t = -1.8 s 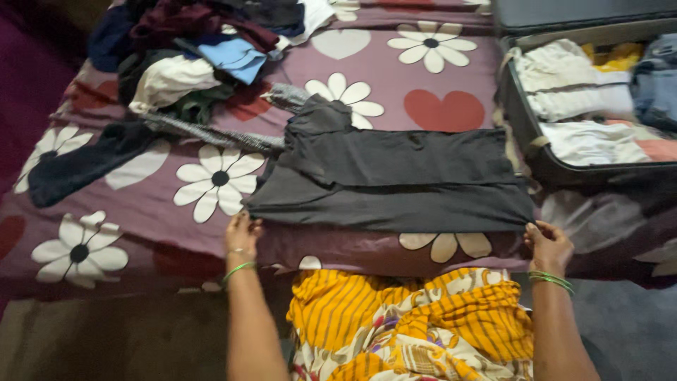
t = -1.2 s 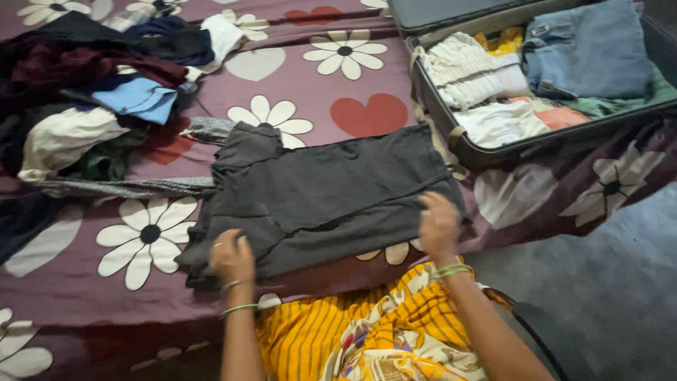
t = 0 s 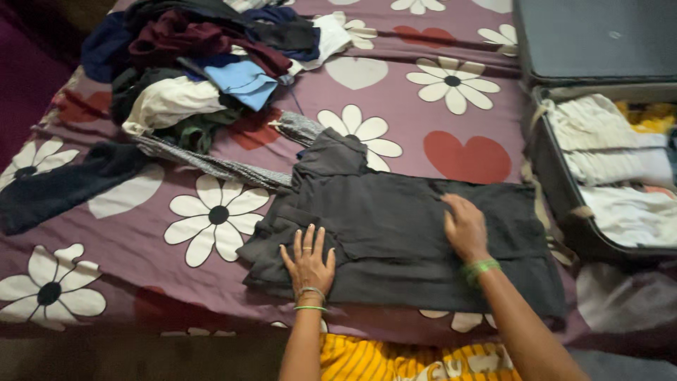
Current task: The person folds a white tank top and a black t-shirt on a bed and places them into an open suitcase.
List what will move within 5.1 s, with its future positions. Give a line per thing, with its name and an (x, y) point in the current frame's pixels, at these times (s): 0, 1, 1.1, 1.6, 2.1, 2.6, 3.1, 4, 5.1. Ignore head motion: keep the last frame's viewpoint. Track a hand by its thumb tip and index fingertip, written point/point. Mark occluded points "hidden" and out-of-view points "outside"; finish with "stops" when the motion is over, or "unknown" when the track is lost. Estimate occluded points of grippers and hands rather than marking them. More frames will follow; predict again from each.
black t-shirt: (400, 235) (402, 229) (398, 229) (399, 230) (402, 238) (397, 235) (390, 233) (403, 246) (394, 263)
left hand: (332, 251)/(320, 228) (329, 248)/(317, 224) (329, 248)/(317, 224) (328, 247)/(317, 224) (329, 248)/(317, 225) (329, 249)/(319, 225) (328, 248)/(317, 224) (334, 255)/(319, 250) (290, 259)/(270, 247)
right hand: (448, 211)/(446, 198) (365, 138)/(367, 139) (361, 135)/(365, 133) (356, 156)/(357, 154) (355, 176)/(353, 158) (360, 108)/(359, 105) (317, 124)/(315, 113) (374, 295)/(367, 292) (511, 229)/(514, 213)

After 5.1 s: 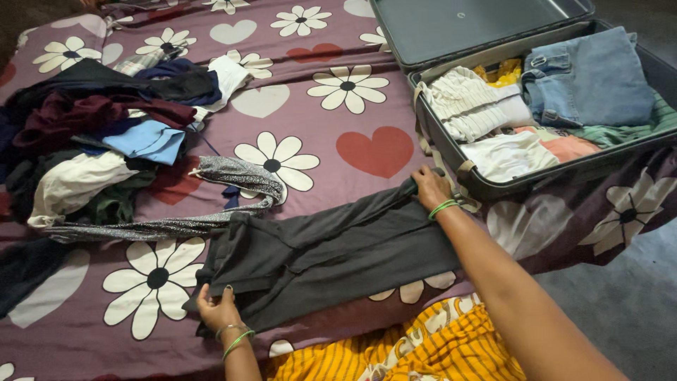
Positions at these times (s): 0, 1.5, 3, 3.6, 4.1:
black t-shirt: (330, 256) (342, 249) (336, 259) stops
left hand: (229, 287)/(206, 283) (313, 241)/(316, 231) (312, 250)/(302, 229) (256, 272)/(240, 258) (322, 265)/(306, 246)
right hand: (416, 193)/(414, 178) (416, 207)/(418, 188) (362, 240)/(362, 217) (449, 212)/(455, 191) (410, 230)/(411, 207)

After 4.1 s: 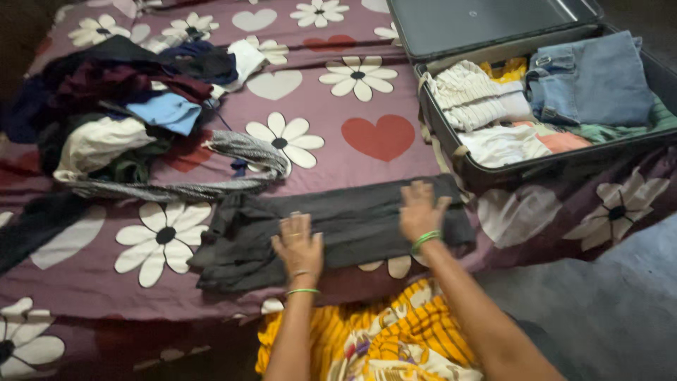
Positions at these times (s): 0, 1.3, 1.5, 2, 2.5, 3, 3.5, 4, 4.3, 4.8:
black t-shirt: (333, 231) (333, 231) (333, 231) (333, 231) (333, 231) (321, 227) (321, 228) (319, 227) (302, 227) (289, 231)
left hand: (318, 236)/(304, 217) (334, 246)/(326, 221) (337, 243)/(326, 221) (326, 255)/(313, 232) (327, 277)/(313, 252) (303, 250)/(290, 235) (295, 248)/(283, 233) stops
right hand: (403, 211)/(406, 190) (381, 217)/(383, 198) (396, 215)/(398, 196) (425, 216)/(429, 196) (466, 210)/(467, 204) (445, 190)/(456, 198) (440, 192)/(454, 193) (437, 183)/(451, 172) (382, 183)/(392, 167) (364, 183)/(361, 180)

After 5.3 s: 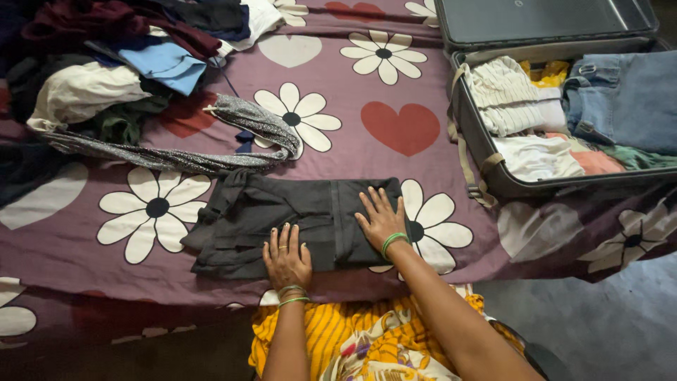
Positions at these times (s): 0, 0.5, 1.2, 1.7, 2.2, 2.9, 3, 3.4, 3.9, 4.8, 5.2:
black t-shirt: (298, 225) (298, 225) (298, 225) (302, 232) (306, 232) (340, 228) (361, 226) (378, 228) (340, 227) stops
left hand: (303, 246)/(295, 227) (304, 246)/(295, 227) (307, 251)/(296, 229) (320, 253)/(306, 232) (401, 274)/(402, 241) (447, 251)/(446, 229) (467, 247)/(467, 222) (467, 235)/(475, 213) (338, 252)/(331, 235) (372, 231)/(364, 205) (372, 231)/(364, 206)
right hand: (358, 218)/(364, 194) (327, 238)/(332, 213) (374, 239)/(375, 218) (403, 219)/(412, 210) (397, 208)/(404, 201) (439, 198)/(442, 193) (461, 189)/(463, 185) (470, 175)/(474, 166) (366, 178)/(361, 175) (379, 214)/(380, 194) (381, 211)/(383, 193)

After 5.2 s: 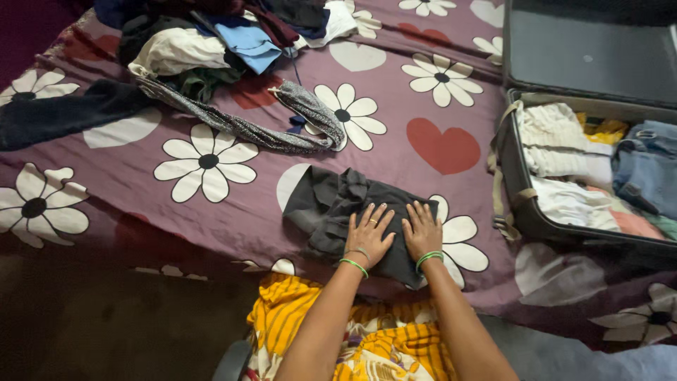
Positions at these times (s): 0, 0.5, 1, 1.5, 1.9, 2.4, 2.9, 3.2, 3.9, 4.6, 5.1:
black t-shirt: (360, 220) (359, 223) (369, 220) (400, 225) (368, 216) (358, 224) (354, 230) stops
left hand: (392, 236)/(390, 210) (418, 288)/(419, 252) (411, 278)/(420, 245) (436, 262)/(442, 235) (343, 232)/(326, 219) (364, 224)/(358, 199) (357, 244)/(343, 215) (358, 244)/(345, 216) (371, 234)/(371, 210) (355, 244)/(347, 219) (331, 250)/(316, 237)
right hand: (404, 221)/(410, 205) (428, 219)/(439, 212) (435, 223)/(438, 222) (469, 198)/(475, 190) (357, 177)/(359, 168) (383, 191)/(377, 181) (367, 195)/(378, 178) (369, 195)/(380, 179) (364, 276)/(368, 251) (367, 284)/(369, 259) (386, 268)/(401, 253)

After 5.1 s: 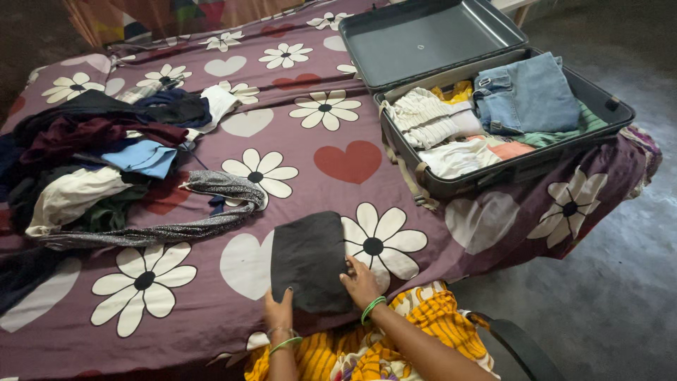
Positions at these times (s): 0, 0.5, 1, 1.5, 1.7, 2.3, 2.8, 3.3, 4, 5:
black t-shirt: (310, 261) (311, 265) (312, 263) (311, 262) (312, 262) (313, 270) (312, 274) (318, 264) (317, 271) (316, 243)
left hand: (291, 288)/(275, 284) (291, 295)/(289, 289) (292, 290)/(289, 286) (290, 291)/(286, 286) (290, 291)/(285, 287) (291, 300)/(284, 293) (303, 305)/(302, 306) (279, 282)/(267, 280) (297, 315)/(296, 311) (305, 276)/(287, 264)
right hand: (342, 276)/(348, 256) (335, 269)/(346, 259) (335, 266)/(346, 257) (333, 267)/(343, 256) (334, 268)/(343, 257) (336, 275)/(343, 262) (332, 240)/(344, 223) (352, 261)/(357, 261) (345, 258)/(352, 249) (364, 228)/(363, 213)

